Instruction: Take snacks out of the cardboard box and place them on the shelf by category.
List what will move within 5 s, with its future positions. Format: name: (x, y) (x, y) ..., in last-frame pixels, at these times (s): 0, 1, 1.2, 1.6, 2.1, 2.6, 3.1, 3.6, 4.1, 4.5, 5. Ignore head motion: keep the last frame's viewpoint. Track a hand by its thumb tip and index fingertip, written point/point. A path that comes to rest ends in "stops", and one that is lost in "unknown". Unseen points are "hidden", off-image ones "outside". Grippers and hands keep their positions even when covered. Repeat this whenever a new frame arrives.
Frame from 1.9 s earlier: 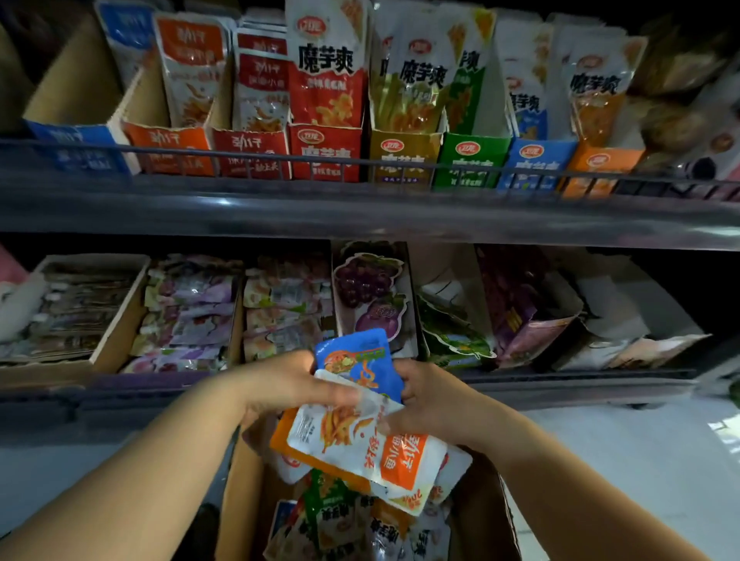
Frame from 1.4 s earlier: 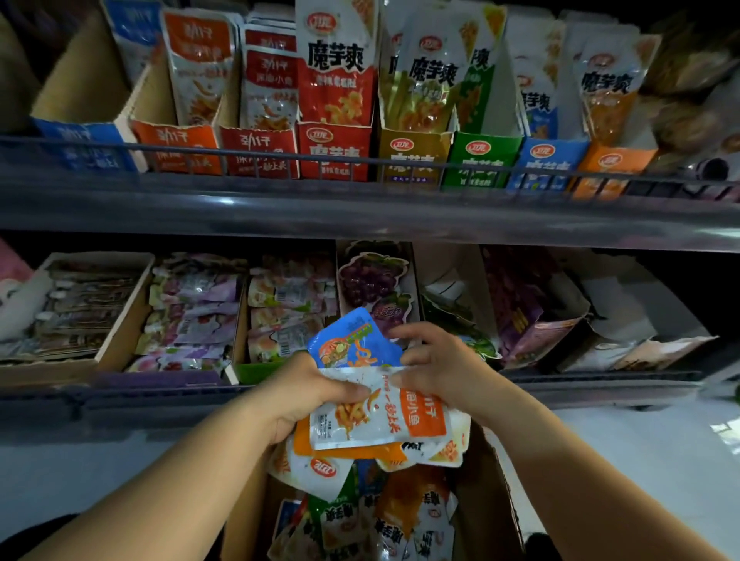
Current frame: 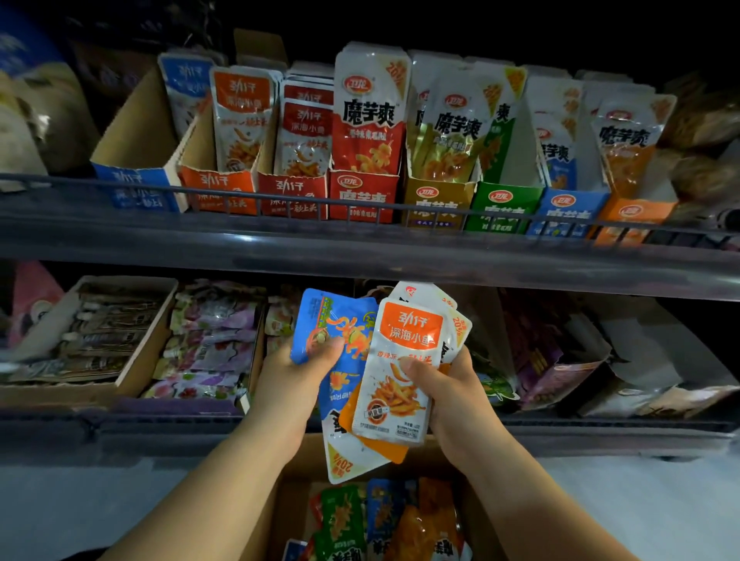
orange and white fish snack packet: (400, 372) (381, 372) (393, 356) (388, 353) (391, 288) (228, 51) (230, 121) (242, 141) stops
orange konjac snack packet: (387, 445) (393, 443) (362, 374) (343, 373) (268, 314) (134, 270) (151, 262) (158, 260) (238, 258) (413, 225) outside
blue konjac snack packet: hidden (330, 360) (333, 405) (319, 409) (218, 378) (81, 330) (107, 321) (114, 320) (201, 324) (333, 357) (432, 309)
green konjac snack packet: hidden (316, 315) (305, 315) (291, 308) (178, 273) (33, 245) (64, 241) (67, 238) (168, 229) (318, 258) (399, 222)
blue konjac snack packet: (335, 376) (372, 472) (356, 513) hidden hidden hidden hidden hidden hidden hidden hidden
left hand: (344, 339)/(349, 338) (365, 373)/(370, 364) (363, 368)/(363, 355) (350, 368)/(350, 352) (260, 322)/(245, 306) (139, 282)/(109, 271) (153, 278)/(132, 268) (157, 272)/(141, 267) (248, 278)/(232, 265) (350, 310)/(350, 301) (429, 273)/(438, 257)
right hand: (393, 360)/(413, 333) (372, 351)/(388, 336) (389, 336)/(399, 339) (401, 331)/(400, 345) (403, 283)/(407, 276) (248, 39)/(248, 30) (244, 101)/(235, 100) (228, 83)/(248, 28) (267, 209)/(265, 207) (447, 196)/(450, 196) outside

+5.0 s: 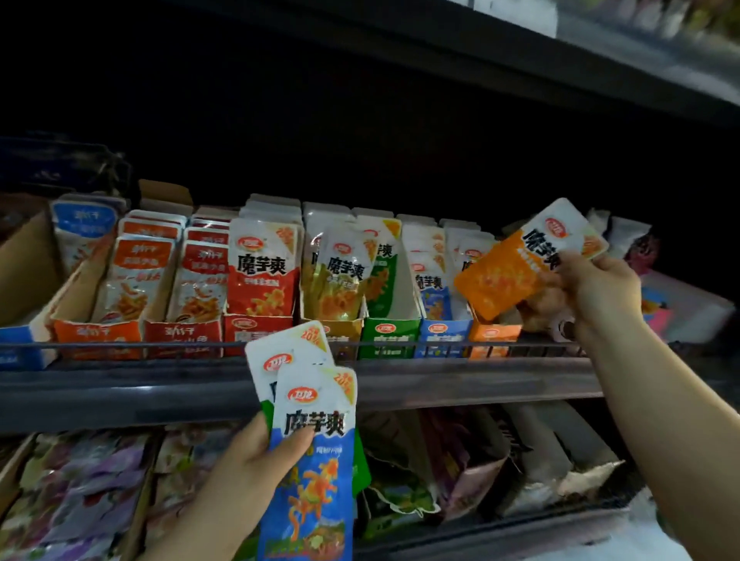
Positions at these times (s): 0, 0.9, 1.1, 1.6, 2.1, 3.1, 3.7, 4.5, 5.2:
orange konjac snack packet: (527, 260) (488, 285) (494, 276) stops
blue konjac snack packet: (310, 468) (319, 468) (313, 470) (304, 474) (395, 358) (443, 287) (437, 292) stops
green konjac snack packet: (283, 370) (291, 392) (286, 389) (281, 393) (296, 389) (324, 400) (339, 397) (424, 236) (388, 277)
left hand: (315, 417)/(320, 404) (321, 434)/(323, 415) (321, 427)/(322, 410) (316, 424)/(311, 400) (296, 417)/(302, 387) (318, 425)/(324, 391) (329, 427)/(337, 395) (297, 371)/(269, 343) (294, 375)/(272, 336)
right hand: (564, 248)/(566, 258) (500, 273)/(508, 255) (525, 274)/(532, 250) (330, 423)/(345, 402) (424, 329)/(437, 314) (459, 270)/(461, 242) (379, 324)/(376, 293) (453, 225)/(459, 223) (401, 256)/(413, 257)

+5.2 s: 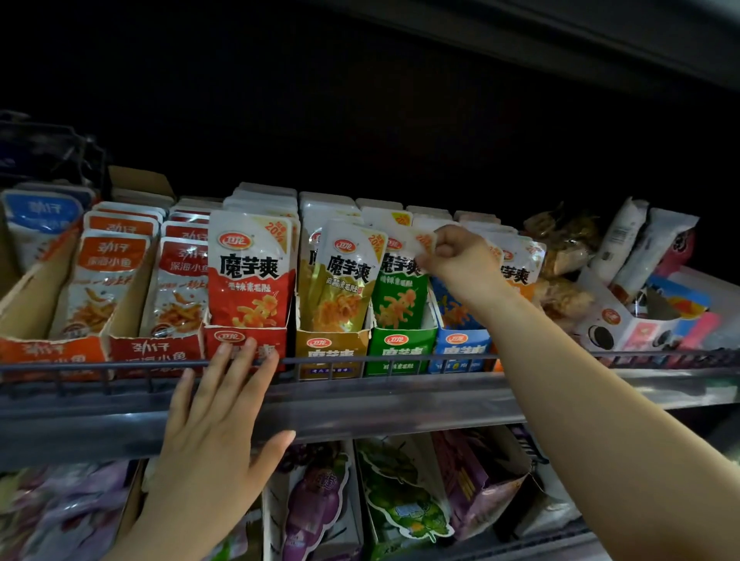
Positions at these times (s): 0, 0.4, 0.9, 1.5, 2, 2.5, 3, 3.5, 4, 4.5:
left hand: (291, 400)/(266, 349) (290, 422)/(269, 350) (286, 426)/(269, 352) outside outside outside outside outside outside outside
right hand: (415, 255)/(430, 256) (424, 265)/(407, 252) (437, 267)/(453, 219) (336, 554)/(337, 559) outside outside outside outside outside outside

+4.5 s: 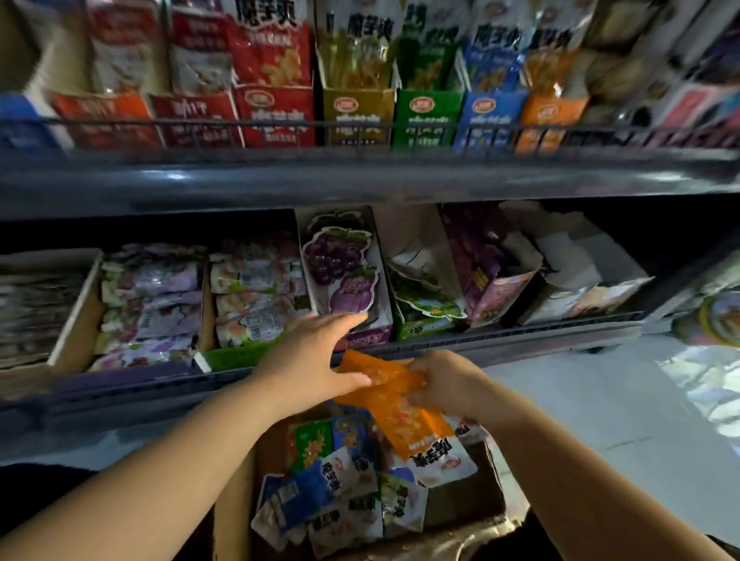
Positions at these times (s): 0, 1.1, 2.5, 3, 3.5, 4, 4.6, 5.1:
orange konjac snack packet: (419, 437) (355, 229) (379, 278) (368, 307) (360, 316) (349, 294) (362, 309) (362, 289)
orange konjac snack packet: (382, 376) (310, 297) (360, 356) (330, 338) (343, 351) (332, 334) (335, 343) (333, 324)
blue konjac snack packet: hidden (335, 320) (411, 350) (414, 368) hidden hidden hidden hidden
yellow-green konjac snack packet: hidden (358, 324) (432, 333) (422, 352) hidden hidden hidden hidden
red konjac snack packet: hidden hidden (335, 233) (322, 239) (323, 246) (300, 222) (317, 223) (323, 210)
red konjac snack packet: hidden hidden (392, 226) (388, 234) (380, 246) (361, 224) (366, 233) (368, 227)
left hand: (377, 369)/(372, 299) (334, 266)/(330, 255) (344, 279)/(352, 276) (339, 281)/(350, 286) (351, 283)/(356, 276) (336, 263)/(338, 249) (346, 276)/(351, 257) (349, 269)/(355, 253)
right hand: (400, 395)/(411, 387) (430, 231)/(423, 230) (415, 249)/(412, 252) (379, 258)/(380, 261) (351, 268)/(369, 232) (351, 288)/(371, 249) (351, 287)/(361, 282) (358, 279)/(356, 269)

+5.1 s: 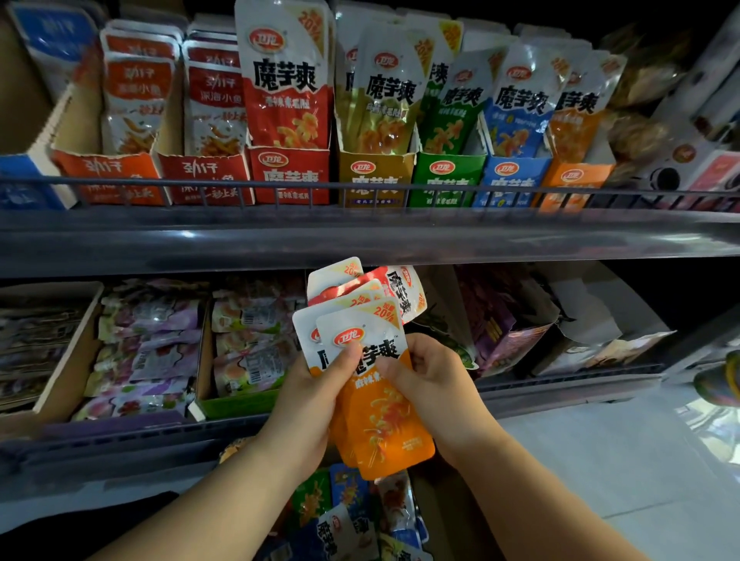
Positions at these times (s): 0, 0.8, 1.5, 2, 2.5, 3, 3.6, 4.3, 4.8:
orange konjac snack packet: (377, 387) (364, 414) (391, 370) (477, 342) (526, 306) (536, 284) (562, 235) (724, 78) outside
orange konjac snack packet: (340, 405) (320, 423) (357, 357) (430, 316) (464, 282) (455, 293) (464, 261) (586, 157) (593, 107)
blue konjac snack packet: hidden hidden (360, 452) (430, 430) (466, 404) (458, 388) (461, 341) (474, 252) (467, 168)
yellow-green konjac snack packet: hidden hidden (332, 351) (369, 363) (443, 414) (451, 414) (452, 368) (427, 324) (421, 241)
red konjac snack packet: (334, 278) (331, 304) (309, 352) (318, 328) (392, 337) (392, 333) (391, 289) (374, 261) (370, 181)
red konjac snack packet: (382, 291) (426, 523) (426, 523) (426, 523) hidden hidden hidden hidden hidden
left hand: (360, 345)/(366, 324) (339, 367)/(356, 355) (343, 354)/(352, 346) (359, 345)/(361, 326) (432, 349)/(444, 342) (453, 369)/(452, 336) (450, 317)/(451, 288) (426, 294)/(424, 262) (418, 214)/(421, 176)
right hand: (370, 352)/(368, 344) (361, 367)/(359, 363) (401, 334)/(397, 318) (478, 301)/(458, 292) (519, 275)/(520, 259) (531, 260)/(534, 246) (548, 206)/(603, 160) (719, 71)/outside outside

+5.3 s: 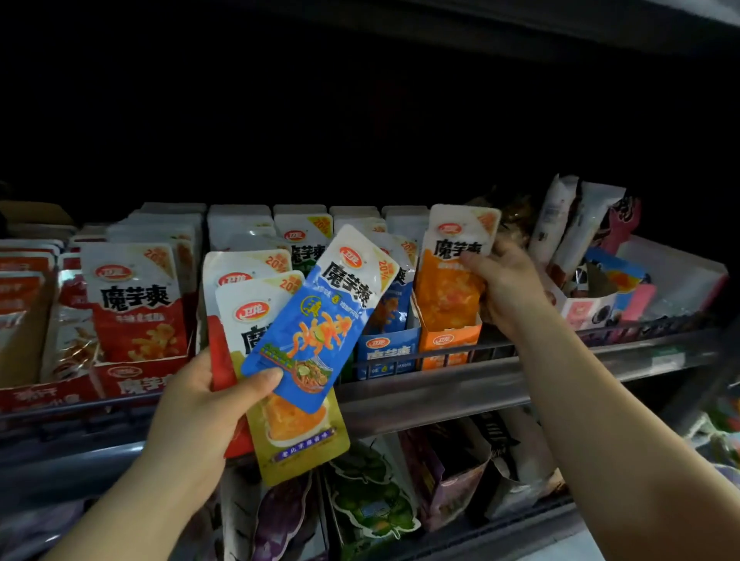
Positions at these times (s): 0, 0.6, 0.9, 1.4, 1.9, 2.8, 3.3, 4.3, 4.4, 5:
orange konjac snack packet: (454, 268) (448, 283) (440, 282) stops
blue konjac snack packet: (321, 318) (327, 309) (330, 309) (337, 306) (442, 248) (382, 281) stops
yellow-green konjac snack packet: (283, 399) (295, 377) (299, 379) (301, 384) (286, 384) (273, 381) (223, 411) (224, 295) (222, 295) (135, 300)
red konjac snack packet: (225, 353) (240, 340) (240, 340) (240, 343) (221, 354) (209, 360) (159, 384) outside outside outside
left hand: (292, 365)/(281, 342) (296, 403)/(297, 327) (300, 407)/(299, 333) (306, 408)/(303, 336) (281, 375)/(275, 342) (269, 370)/(263, 343) (225, 389)/(211, 370) (6, 465)/outside (3, 468)/outside outside
right hand: (457, 252)/(461, 238) (457, 277)/(461, 253) (446, 275)/(457, 236) (406, 286)/(409, 271) (465, 246)/(466, 244) (398, 272)/(431, 239) (235, 376)/(231, 357) (256, 287)/(258, 298) (252, 294)/(251, 301) (1, 382)/(35, 320)

